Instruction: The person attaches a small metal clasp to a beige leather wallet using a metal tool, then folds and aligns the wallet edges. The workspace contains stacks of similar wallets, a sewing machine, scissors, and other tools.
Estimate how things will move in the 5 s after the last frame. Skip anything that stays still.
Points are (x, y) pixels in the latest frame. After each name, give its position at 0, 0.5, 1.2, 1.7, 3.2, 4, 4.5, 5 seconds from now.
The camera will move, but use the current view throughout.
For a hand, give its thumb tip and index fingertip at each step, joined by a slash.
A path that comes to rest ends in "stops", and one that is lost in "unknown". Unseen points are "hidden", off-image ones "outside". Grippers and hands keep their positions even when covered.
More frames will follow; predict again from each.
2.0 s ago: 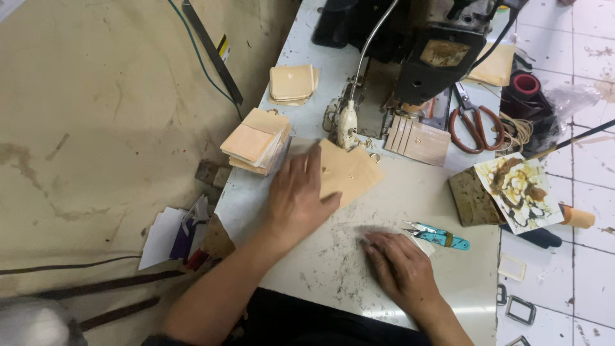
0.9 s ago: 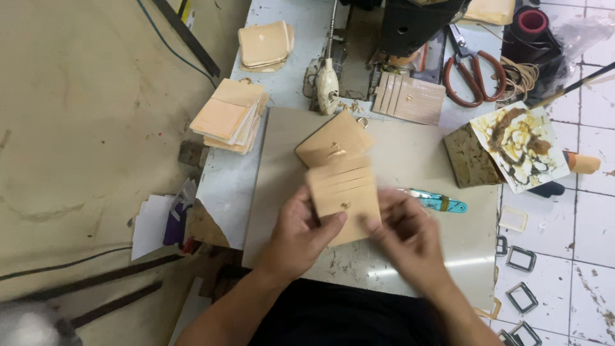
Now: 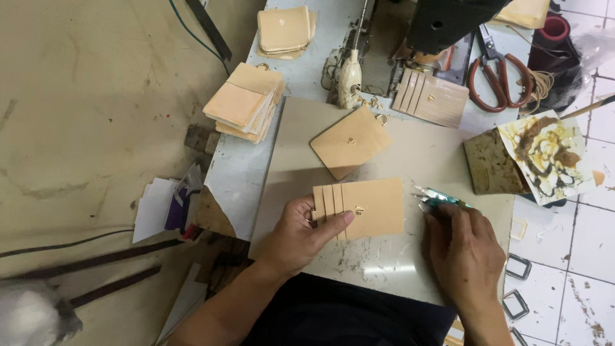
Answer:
beige leather card wallet: (358, 209) (363, 207) (376, 218) (380, 220) (369, 212) (371, 211) (368, 211) (367, 215)
small flat metal blade: (424, 214) (417, 212) (396, 225) (399, 228) (388, 221) (389, 218) (387, 220) (388, 228)
small gold metal clasp: (359, 210) (363, 210) (379, 225) (383, 228) (375, 219) (377, 217) (375, 217) (373, 223)
left hand: (350, 215)/(354, 206) (352, 214)/(349, 202) (371, 230)/(372, 219) (375, 236)/(371, 223) (369, 221)/(367, 206) (369, 218)/(371, 201) (364, 223)/(349, 196) (363, 230)/(351, 205)
right hand: (432, 219)/(443, 209) (425, 225)/(426, 215) (400, 232)/(399, 225) (403, 234)/(405, 228) (395, 226)/(388, 224) (393, 224)/(393, 229) (392, 227)/(387, 223) (394, 232)/(389, 235)

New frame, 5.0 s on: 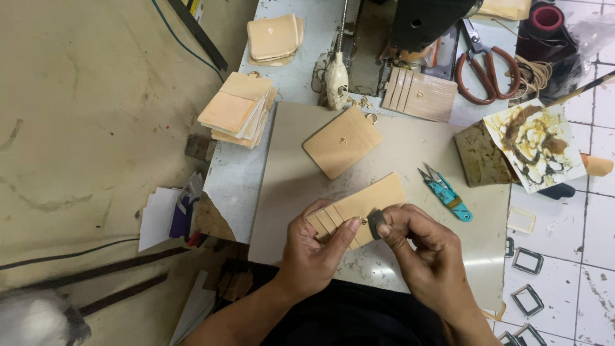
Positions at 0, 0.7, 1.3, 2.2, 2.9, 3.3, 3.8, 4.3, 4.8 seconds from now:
beige leather card wallet: (357, 212) (359, 215) (359, 218) (346, 221) (351, 220) (352, 220) (346, 224) stops
small gold metal clasp: (364, 220) (366, 224) (364, 227) (354, 229) (359, 228) (360, 228) (356, 232) stops
left hand: (354, 227)/(342, 204) (352, 235)/(336, 213) (356, 226)/(355, 217) (347, 225)/(343, 242) (353, 228)/(357, 227) (355, 227)/(361, 226) (350, 231)/(345, 248) (352, 232)/(355, 234) (350, 231)/(352, 234)

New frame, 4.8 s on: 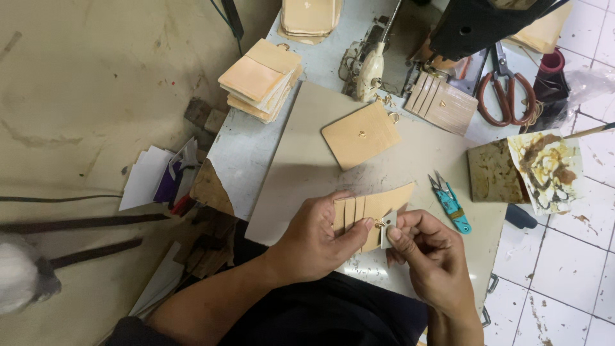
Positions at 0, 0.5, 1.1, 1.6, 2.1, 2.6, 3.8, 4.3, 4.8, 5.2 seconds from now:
left hand: (373, 223)/(374, 227) (375, 220)/(374, 224) (375, 225)/(371, 224) (372, 224)/(365, 226) (373, 224)/(377, 215) (375, 228)/(376, 219) (371, 225)/(360, 235) (374, 225)/(370, 231) stops

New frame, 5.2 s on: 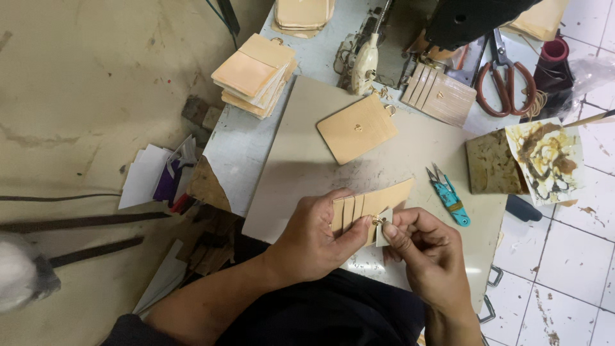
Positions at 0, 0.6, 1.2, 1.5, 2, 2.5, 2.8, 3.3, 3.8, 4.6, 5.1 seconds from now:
right hand: (386, 229)/(387, 233) (383, 229)/(384, 239) (384, 230)/(386, 233) (388, 232)/(388, 240) (390, 234)/(386, 235) (391, 233)/(390, 251) (389, 231)/(388, 246) (386, 231)/(385, 236) (388, 230)/(389, 249) (386, 231)/(387, 245) (389, 228)/(377, 226)

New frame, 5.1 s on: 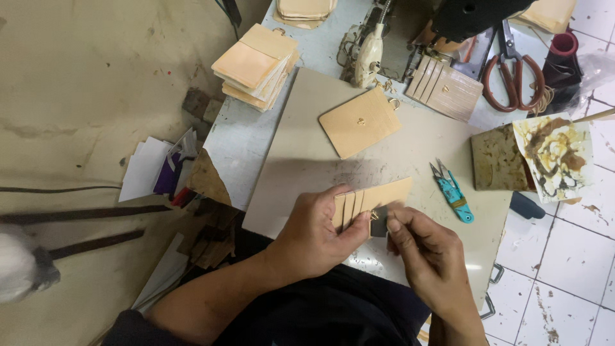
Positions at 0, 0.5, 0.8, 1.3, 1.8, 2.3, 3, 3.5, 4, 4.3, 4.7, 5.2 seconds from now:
left hand: (367, 215)/(364, 222) (369, 216)/(365, 221) (368, 217)/(362, 198) (368, 217)/(368, 207) (367, 214)/(364, 209) (367, 214)/(359, 217) (367, 218)/(367, 202) (369, 219)/(364, 213) (366, 218)/(364, 201) (368, 219)/(363, 205) (367, 217)/(367, 212) (367, 218)/(372, 207)
right hand: (391, 224)/(377, 222) (387, 223)/(378, 226) (385, 219)/(388, 233) (386, 222)/(384, 226) (386, 218)/(387, 233) (384, 220)/(379, 231) (386, 222)/(380, 224) (390, 225)/(380, 226) (387, 225)/(379, 212) (387, 221)/(378, 228) (389, 224)/(382, 218) (393, 223)/(385, 219)

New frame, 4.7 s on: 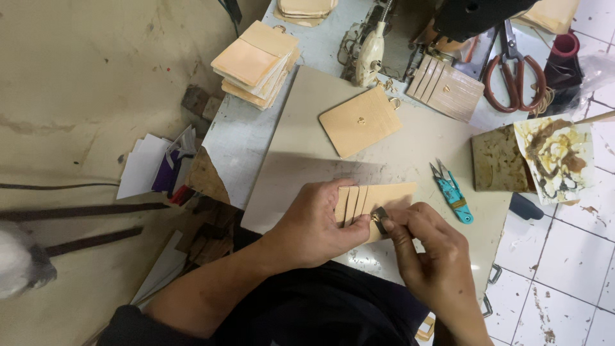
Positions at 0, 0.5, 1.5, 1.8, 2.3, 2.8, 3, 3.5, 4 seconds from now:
beige leather card wallet: (372, 209) (372, 209) (368, 209) (368, 210) (361, 210) (360, 206) (358, 206) (359, 198) (334, 181)
small gold metal clasp: (375, 217) (376, 215) (374, 215) (373, 216) (372, 218) (372, 216) (370, 214) (380, 210) (390, 206)
left hand: (367, 217)/(368, 212) (367, 218)/(373, 207) (367, 218)/(371, 202) (364, 219)/(363, 216) (364, 220)/(361, 213) (364, 219)/(359, 212) (363, 219)/(373, 189) (369, 217)/(362, 211) (332, 188)/(319, 162)
right hand: (389, 224)/(382, 218) (393, 223)/(385, 219) (387, 218)/(383, 226) (380, 218)/(382, 227) (379, 219)/(379, 221) (379, 215)/(374, 215) (378, 213)/(372, 213) (378, 220)/(374, 222) (392, 210)/(387, 207)

